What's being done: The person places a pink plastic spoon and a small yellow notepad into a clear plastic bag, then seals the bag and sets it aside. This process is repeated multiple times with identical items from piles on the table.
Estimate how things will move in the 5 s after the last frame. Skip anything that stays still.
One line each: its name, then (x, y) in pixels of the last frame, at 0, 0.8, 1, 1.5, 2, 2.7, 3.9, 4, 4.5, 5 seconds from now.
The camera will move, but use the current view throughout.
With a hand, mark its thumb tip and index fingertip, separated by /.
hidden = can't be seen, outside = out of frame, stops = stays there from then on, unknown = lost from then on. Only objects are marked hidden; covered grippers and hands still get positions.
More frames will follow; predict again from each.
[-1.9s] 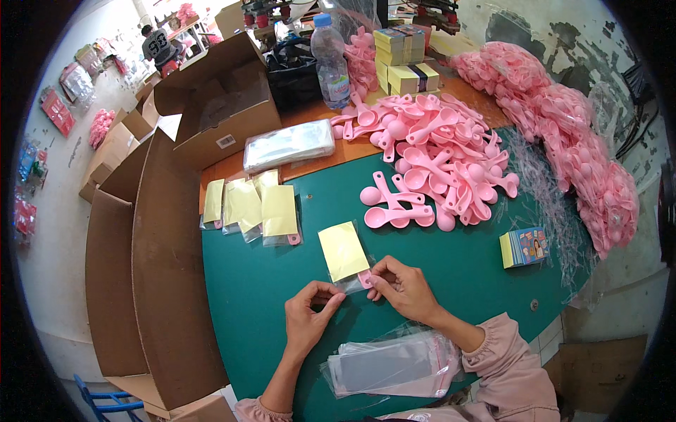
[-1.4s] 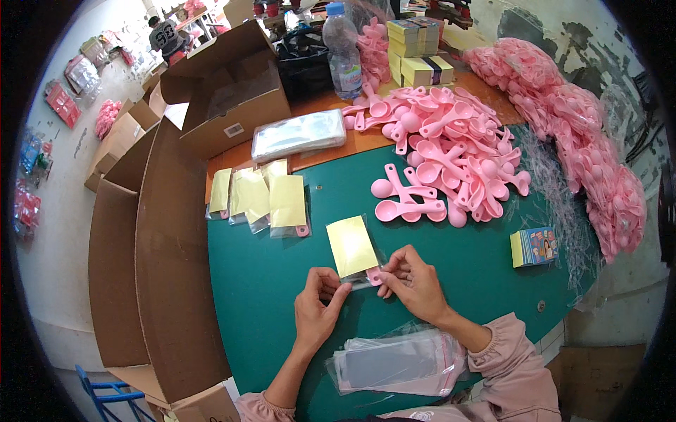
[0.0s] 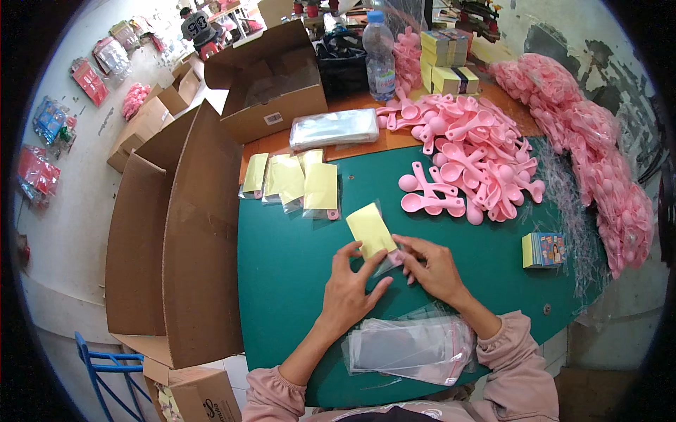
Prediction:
bagged yellow card and pink spoon: (373, 236) (335, 228) stops
pink plastic spoon: (428, 202) (443, 224) (435, 236) (418, 253) (413, 263) (394, 282) (366, 290) (365, 289) (385, 304) (414, 271)
clear plastic bag: (407, 346) (397, 318) (384, 302) (380, 296) (382, 301) (389, 284) (374, 282) (372, 282) (395, 297) (416, 265)
yellow notepad with picture cover: (547, 249) (547, 249) (547, 249) (547, 249) (547, 249) (547, 249) (440, 231) (431, 244) (420, 266) (416, 250)
left hand: (387, 279)/(380, 251) (413, 305)/(414, 281) (397, 281)/(395, 262) (390, 265)/(383, 247) (396, 272)/(394, 253) (401, 254)/(411, 259) (395, 242)/(405, 249) (396, 244)/(403, 252) (411, 273)/(408, 244) (392, 267)/(397, 237)
right hand: (406, 254)/(400, 236) (477, 213)/(472, 205) (471, 218)/(465, 211) (453, 229)/(448, 221) (439, 237)/(432, 229) (436, 251)/(429, 244) (463, 224)/(462, 212) (449, 237)/(448, 227) (423, 277)/(436, 268) (440, 256)/(444, 250)

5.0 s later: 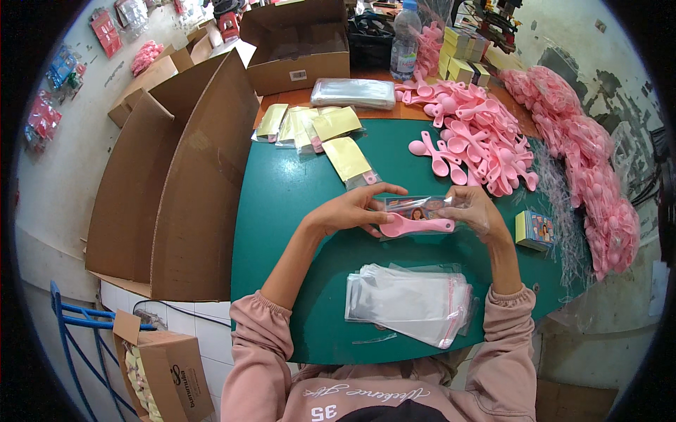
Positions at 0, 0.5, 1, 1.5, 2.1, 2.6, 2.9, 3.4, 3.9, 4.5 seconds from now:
pink plastic spoon: (415, 225) (418, 212) (420, 200) (423, 201) (420, 200) (417, 207) (416, 205) (344, 180) (325, 176) (325, 176)
clear plastic bag: (419, 216) (405, 183) (406, 185) (415, 184) (408, 187) (405, 186) (404, 184) (353, 161) (332, 151) (332, 151)
yellow notepad with picture cover: (417, 208) (404, 170) (405, 175) (414, 171) (408, 175) (405, 180) (404, 179) (355, 155) (334, 146) (334, 146)
pink plastic spoon: (434, 154) (434, 154) (434, 154) (434, 154) (434, 154) (434, 154) (434, 154) (433, 151) (452, 177) (466, 183)
clear plastic bag: (406, 296) (406, 296) (406, 296) (406, 296) (406, 296) (406, 296) (406, 296) (406, 296) (409, 295) (403, 280)
left hand: (394, 218)/(400, 194) (394, 207)/(384, 188) (398, 216)/(392, 197) (396, 213)/(402, 209) (392, 211)/(394, 196) (392, 215)/(386, 213) (393, 212)/(388, 206) (329, 170)/(332, 152) (426, 276)/(427, 258) (420, 246)/(420, 240)
right hand: (440, 214)/(443, 211) (414, 231)/(411, 214) (407, 239)/(412, 229) (536, 164)/(538, 160) (425, 213)/(427, 203) (421, 204)/(428, 205) (420, 202)/(425, 202) (430, 157)/(433, 146) (453, 178)/(458, 169) (471, 168)/(465, 165)

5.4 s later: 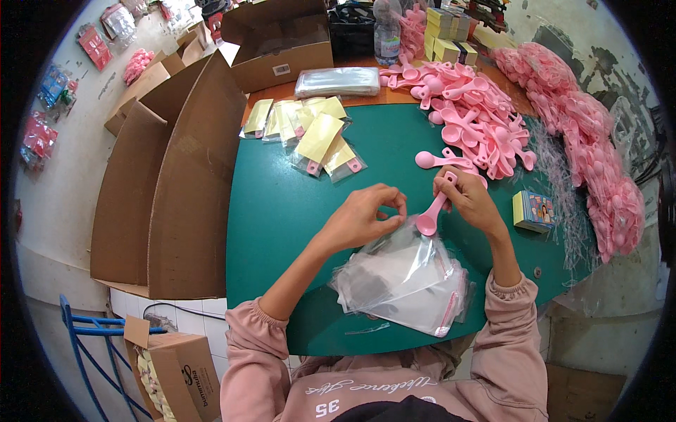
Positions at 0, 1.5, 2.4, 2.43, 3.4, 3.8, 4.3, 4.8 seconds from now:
pink plastic spoon: (436, 206) (371, 228) (358, 228) (358, 229) (360, 230) (360, 231) (368, 254) (395, 214)
clear plastic bag: (389, 264) (375, 222) (377, 214) (377, 215) (373, 222) (374, 222) (385, 248) (408, 206)
yellow notepad with picture cover: (538, 209) (538, 209) (538, 208) (539, 208) (435, 191) (429, 195) (411, 227) (404, 197)
left hand: (399, 217)/(395, 212) (394, 185)/(403, 204) (395, 183)/(405, 197) (394, 184)/(404, 198) (397, 192)/(403, 202) (396, 195)/(401, 204) (414, 230)/(411, 201) (378, 207)/(384, 167)
right hand: (438, 180)/(439, 192) (428, 192)/(406, 190) (545, 203)/(558, 205) (546, 202)/(560, 202) (465, 180)/(465, 174) (463, 182)/(463, 178) (418, 229)/(422, 221) (430, 205)/(437, 202)

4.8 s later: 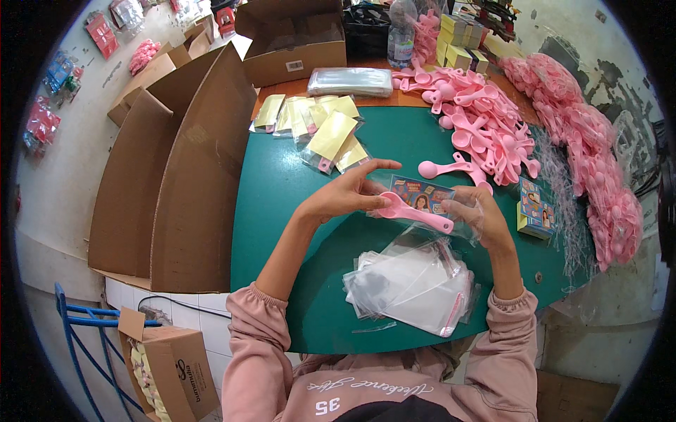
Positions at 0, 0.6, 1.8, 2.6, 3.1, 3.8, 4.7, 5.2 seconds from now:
pink plastic spoon: (413, 213) (407, 189) hidden (408, 194) (419, 195) (417, 199) (379, 167) (379, 167)
clear plastic bag: (423, 207) (418, 183) (402, 179) (400, 178) (407, 174) (403, 177) (369, 146) (369, 146)
yellow notepad with picture cover: (421, 197) (408, 175) (403, 170) (400, 167) (406, 169) (403, 172) (368, 141) (368, 141)
pink plastic spoon: (444, 169) (444, 169) (444, 169) (444, 169) (444, 169) (444, 169) (449, 175) (455, 207)
clear plastic bag: (401, 271) (401, 271) (401, 271) (401, 271) (401, 271) (401, 271) (403, 250) (389, 235)
left hand: (391, 207)/(397, 168) (392, 179)/(390, 155) (385, 201)/(388, 183) (385, 201)/(399, 203) (395, 205)/(389, 199) (389, 207)/(386, 201) (413, 229)/(416, 214) (409, 211)/(403, 206)
right hand: (441, 207)/(448, 205) (443, 196)/(431, 177) (400, 221)/(402, 217) (429, 216)/(432, 177) (428, 199)/(428, 199) (422, 198)/(423, 191) (469, 180)/(465, 177) (468, 191)/(467, 193)

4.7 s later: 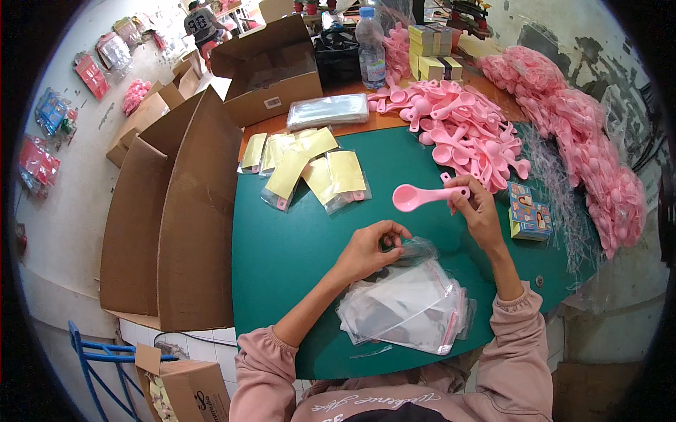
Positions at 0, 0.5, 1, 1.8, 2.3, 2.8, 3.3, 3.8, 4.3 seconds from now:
pink plastic spoon: (428, 195) (439, 225) (432, 221) (408, 256) (388, 251) (359, 243) (366, 249) (365, 250) (373, 258)
clear plastic bag: (393, 274) (375, 263) (375, 254) (391, 275) (389, 250) (379, 219) (385, 232) (380, 238) (392, 251)
yellow notepad with picture cover: (521, 200) (521, 200) (521, 200) (521, 200) (521, 200) (525, 199) (449, 169) (453, 189) (423, 237)
left hand: (401, 252)/(403, 236) (392, 237)/(386, 232) (389, 231)/(389, 221) (409, 251)/(411, 236) (399, 217)/(409, 232) (379, 188)/(395, 202) (391, 201)/(403, 217) (395, 207)/(404, 217) (407, 224)/(414, 218)
right hand: (451, 196)/(447, 193) (452, 206)/(452, 208) (449, 206)/(451, 204) (422, 234)/(423, 226) (452, 219)/(422, 219) (533, 195)/(541, 179) (472, 181)/(472, 156) (467, 191)/(460, 186) (433, 236)/(442, 228)

